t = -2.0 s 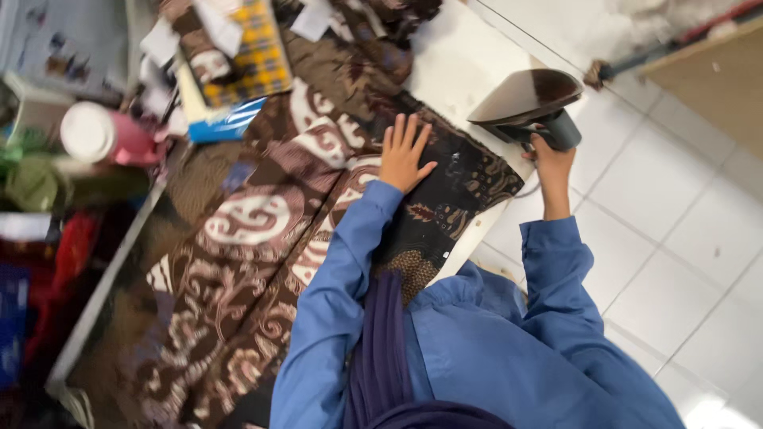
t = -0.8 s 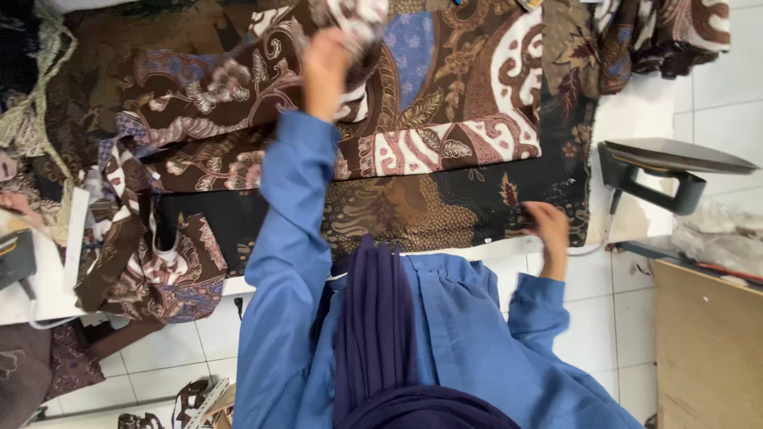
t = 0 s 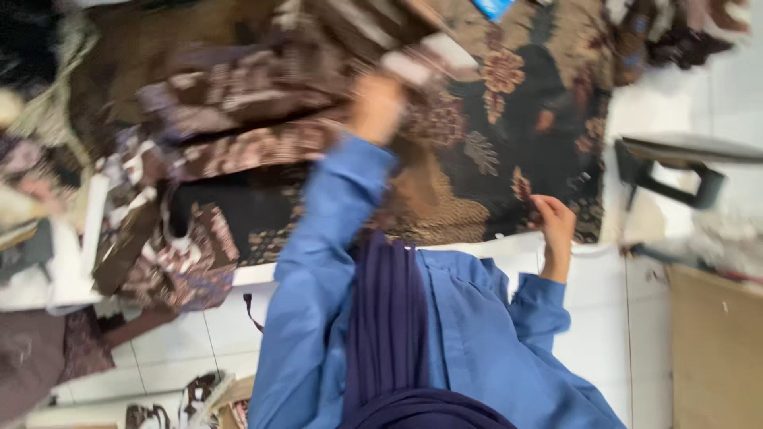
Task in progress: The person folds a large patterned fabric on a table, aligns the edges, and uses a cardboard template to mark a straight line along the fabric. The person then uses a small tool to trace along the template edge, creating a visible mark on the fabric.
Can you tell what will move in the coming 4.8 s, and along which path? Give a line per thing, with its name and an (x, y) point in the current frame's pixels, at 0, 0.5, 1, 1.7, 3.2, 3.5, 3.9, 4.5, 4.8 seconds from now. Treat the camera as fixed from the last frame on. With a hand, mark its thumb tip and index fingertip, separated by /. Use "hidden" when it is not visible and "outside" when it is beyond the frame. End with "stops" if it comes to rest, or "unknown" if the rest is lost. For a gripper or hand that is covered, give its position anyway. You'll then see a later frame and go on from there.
large brown batik garment: (298, 95) (354, 118) (337, 115) (290, 135) (298, 111) stops
smaller brown batik piece: (161, 244) (161, 244) (141, 270) (73, 393) (154, 242) (136, 252) stops
narrow orange-brown strip: hidden hidden (44, 243) (44, 243) (44, 243) (67, 244) outside (80, 272) (79, 272)
long white strip: (93, 226) (93, 226) (93, 226) (93, 226) (93, 226) (93, 226) (93, 226) (93, 226) (102, 262)
left hand: (419, 92)/(423, 65) (293, 199)/(257, 176) (201, 240)/(140, 229) (92, 367)/(101, 341) (105, 252)/(84, 258) (108, 252)/(96, 250) (47, 299)/(50, 297) (134, 290)/(120, 284) (131, 291)/(121, 285)
right hand: (538, 201)/(534, 198) (366, 195)/(364, 157) (286, 137)/(276, 104) (252, 167)/(234, 133) (170, 216)/(160, 207) (136, 266)/(126, 262) (135, 255)/(130, 249) (102, 262)/(92, 258) (63, 241)/(56, 238)

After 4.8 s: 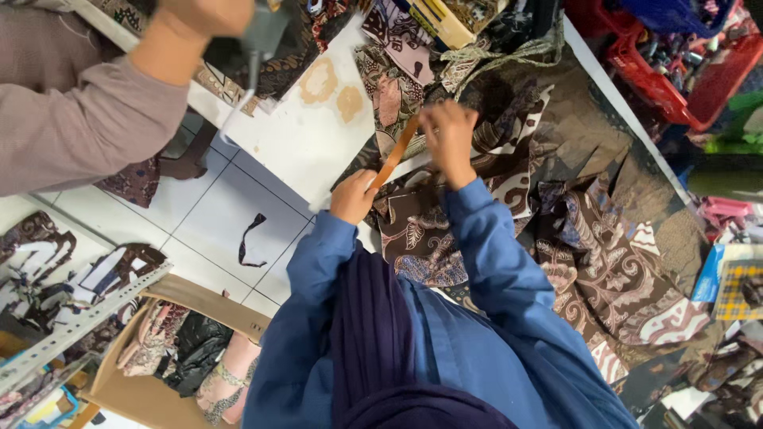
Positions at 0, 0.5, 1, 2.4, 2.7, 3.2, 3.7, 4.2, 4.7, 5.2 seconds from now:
narrow orange-brown strip: (396, 153) (330, 186) (327, 187) (388, 94) (401, 57) stops
long white strip: (398, 184) (367, 210) (368, 211) hidden hidden hidden hidden hidden hidden hidden
bunch of patterned fabric scraps: (396, 74) (394, 73) (407, 88) (465, 32) (401, 68) (376, 84) (375, 94) (357, 111) stops
left hand: (376, 189)/(373, 176) (346, 229)/(343, 220) (349, 227)/(347, 219) (366, 143)/(357, 100) (360, 116)/(350, 84) (376, 133)/(367, 106) (341, 68)/(319, 38) outside outside (243, 4)/outside
right hand: (418, 122)/(419, 115) (417, 59)/(419, 55) (410, 97)/(424, 100) (479, 70)/(489, 63) (389, 123)/(406, 112) (379, 134)/(382, 109) (387, 139)/(398, 123) (384, 146)/(393, 133) (383, 145)/(392, 134) (422, 154)/(425, 132)

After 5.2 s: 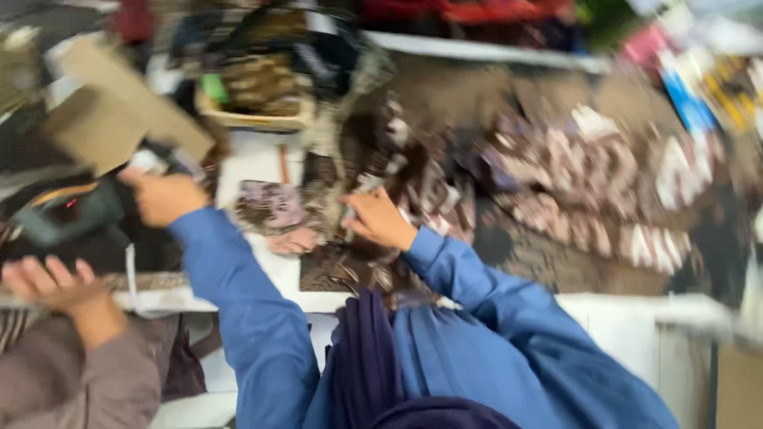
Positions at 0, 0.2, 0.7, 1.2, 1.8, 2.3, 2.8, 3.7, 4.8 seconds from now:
large brown batik garment: (596, 191) (596, 191) (596, 191) (596, 245) (559, 238) (590, 241) (566, 226) (597, 253) (570, 222)
tan cardboard template: hidden (269, 163) (407, 209) (484, 235) (478, 270) (471, 276) (442, 284) (525, 296) (464, 240)
left hand: (171, 175)/(138, 164) (258, 192)/(237, 171) (506, 263)/(508, 273) (485, 192)/(478, 193) (483, 223)/(475, 218) (472, 230)/(464, 222) (431, 229)/(421, 205) (547, 250)/(561, 236) (481, 192)/(475, 184)
right hand: (353, 221)/(349, 202) (496, 232)/(489, 218) (652, 315)/(640, 316) (678, 361)/(672, 371) (678, 292)/(681, 307) (746, 311)/(745, 320) (633, 288)/(638, 291) (703, 353)/(700, 360) (693, 289)/(704, 288)

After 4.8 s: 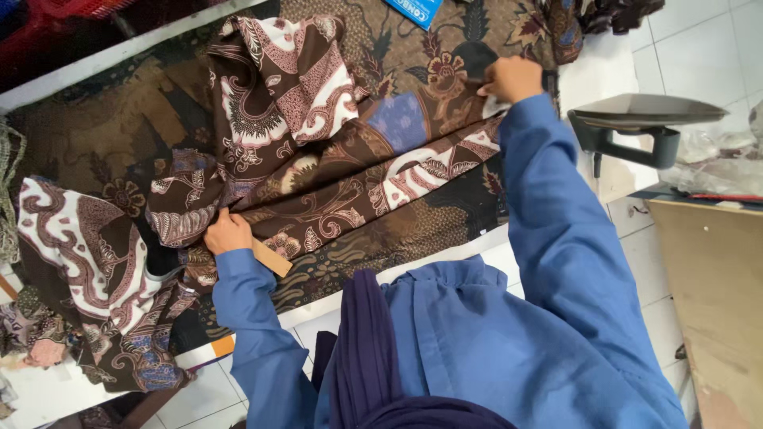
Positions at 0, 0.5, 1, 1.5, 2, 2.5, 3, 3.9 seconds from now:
large brown batik garment: (328, 149) (311, 123) (334, 142) (325, 160) (334, 174) (323, 156) (307, 154) (317, 125)
tan cardboard template: (269, 257) (274, 268) (287, 283) (280, 317) (281, 339) (214, 291) (342, 300) (392, 234)
left hand: (233, 215)/(227, 209) (229, 226)/(211, 216) (244, 246)/(231, 233) (276, 263)/(272, 245) (252, 296)/(253, 277) (170, 261)/(161, 258) (319, 251)/(320, 224) (378, 199)/(372, 193)
right hand: (479, 90)/(491, 75) (487, 71)/(496, 83) (525, 154)/(538, 152) (479, 180)/(479, 168) (508, 188)/(488, 175) (506, 125)/(508, 111) (468, 173)/(483, 149) (401, 239)/(400, 230)

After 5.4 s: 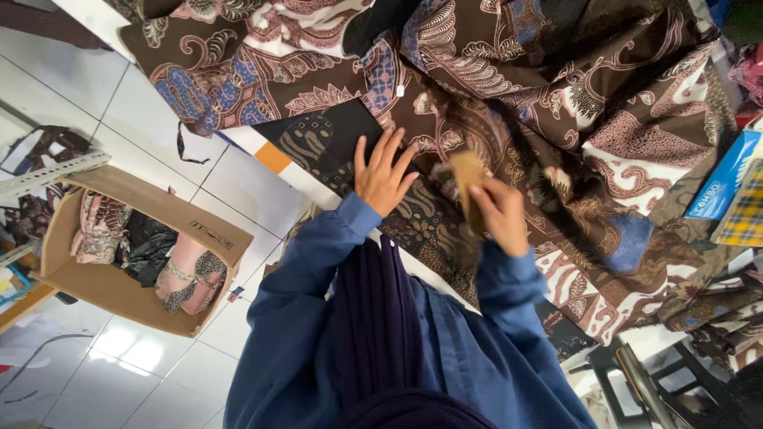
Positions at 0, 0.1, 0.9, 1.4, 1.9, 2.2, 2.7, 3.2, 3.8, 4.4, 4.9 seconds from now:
large brown batik garment: (560, 155) (560, 155) (560, 155) (560, 155) (560, 155) (560, 155) (550, 166) (538, 170) (529, 181) (525, 190) (518, 198)
tan cardboard template: (470, 188) (422, 155) (397, 137) (399, 137) (397, 140) (396, 140) (404, 153) (404, 152) (398, 145) stops
left hand: (415, 170)/(416, 141) (400, 164)/(395, 138) (369, 116)/(355, 95) (406, 173)/(397, 140) (408, 179)/(397, 141) (408, 180)/(397, 141) (408, 168)/(400, 138) (411, 165)/(397, 137) (414, 165)/(394, 131) (418, 164)/(394, 130) (420, 164)/(394, 131)
right hand: (474, 191)/(477, 194) (430, 160)/(438, 163) (403, 146)/(419, 150) (404, 145)/(424, 132) (400, 147)/(421, 132) (400, 147)/(420, 132) (431, 171)/(442, 175) (449, 173)/(454, 175) (448, 181)/(473, 178) (465, 185)/(496, 180) (485, 197)/(502, 197)

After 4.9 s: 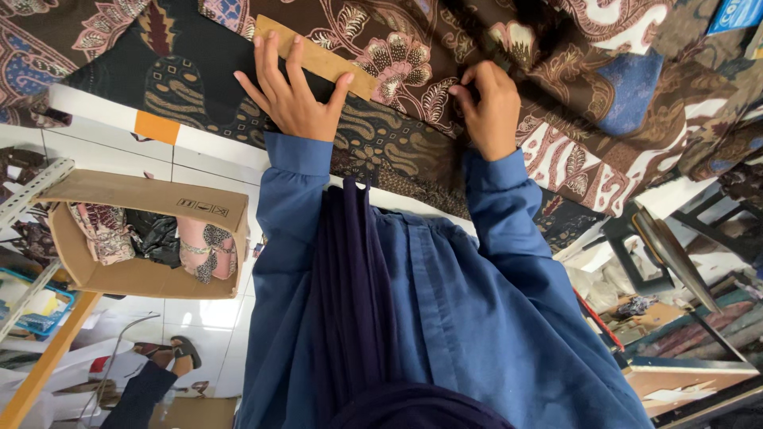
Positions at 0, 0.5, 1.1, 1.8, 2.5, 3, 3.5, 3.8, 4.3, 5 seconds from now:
large brown batik garment: (507, 72) (503, 85) (496, 90) stops
right hand: (450, 88)/(471, 82) (553, 152)/(554, 157) (424, 150)/(432, 116) (395, 146)/(404, 106) (414, 163)/(442, 121) (415, 162)/(441, 120) (415, 163)/(442, 120) (416, 163)/(443, 120) (413, 164)/(440, 122) (410, 167)/(438, 125)

